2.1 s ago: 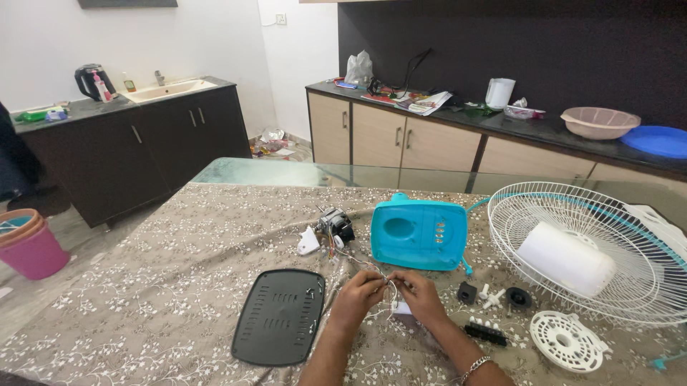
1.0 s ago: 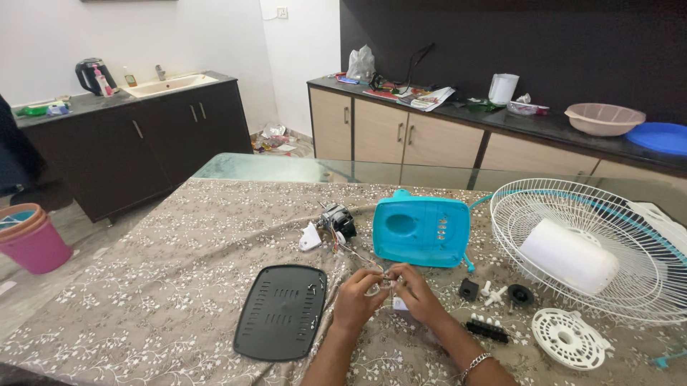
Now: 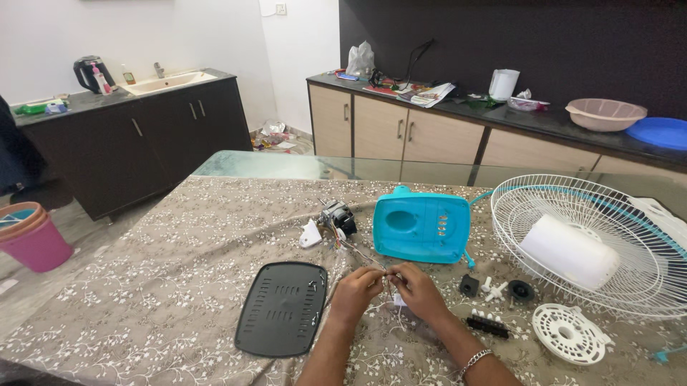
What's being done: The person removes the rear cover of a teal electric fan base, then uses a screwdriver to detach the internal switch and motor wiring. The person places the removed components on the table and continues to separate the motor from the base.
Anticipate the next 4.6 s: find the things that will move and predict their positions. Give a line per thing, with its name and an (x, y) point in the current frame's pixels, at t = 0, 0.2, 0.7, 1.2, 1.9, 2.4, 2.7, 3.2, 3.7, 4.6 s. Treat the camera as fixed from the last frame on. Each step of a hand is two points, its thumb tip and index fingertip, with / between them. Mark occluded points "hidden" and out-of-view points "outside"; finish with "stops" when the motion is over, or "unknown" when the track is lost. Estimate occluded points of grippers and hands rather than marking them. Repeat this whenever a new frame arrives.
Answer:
bundle of motor wires: (377, 267) (376, 268) (373, 268) (370, 267) (369, 266) (364, 265) (370, 265) (373, 262) (377, 260) (366, 257)
left hand: (381, 283)/(382, 272) (379, 277)/(379, 269) (374, 273)/(372, 278) (357, 266)/(370, 272) (370, 273)/(369, 265) (355, 260)/(356, 256) (368, 266)/(372, 262) (376, 271)/(383, 268) (385, 282)/(391, 271) (363, 249)/(374, 255)
right hand: (392, 280)/(390, 270) (392, 279)/(390, 270) (390, 281)/(387, 272) (393, 280)/(388, 272) (395, 282)/(393, 278) (409, 281)/(408, 293) (442, 266)/(415, 276) (474, 245)/(454, 251) (391, 264)/(387, 266) (376, 265)/(372, 264)

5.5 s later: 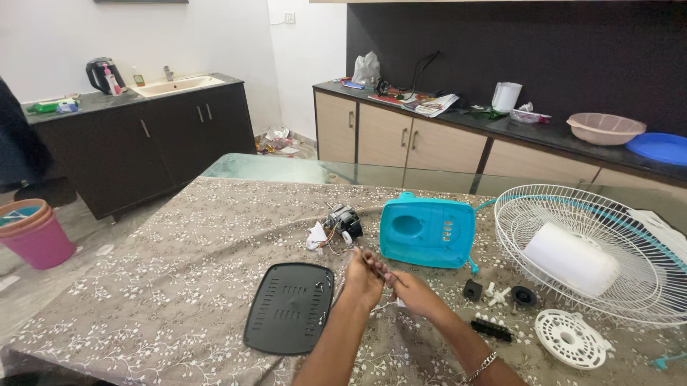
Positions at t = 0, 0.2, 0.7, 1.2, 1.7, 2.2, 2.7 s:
bundle of motor wires: (368, 261) (361, 260) (354, 257) (349, 254) (346, 257) (349, 261) (345, 266)
white cylindrical capacitor with leads: (401, 302) (401, 300) (407, 301) (447, 278) (459, 289) stops
left hand: (353, 250)/(368, 254) (349, 246)/(357, 255) (340, 237)/(343, 247) (338, 241)/(343, 249) (334, 251)/(342, 255) (334, 252)/(344, 262) (329, 253)/(340, 261)
right hand: (385, 273)/(386, 286) (386, 275)/(387, 291) (404, 292)/(407, 289) (441, 286)/(451, 281) (462, 314)/(457, 298) (432, 262)/(446, 253) (372, 232)/(392, 220)

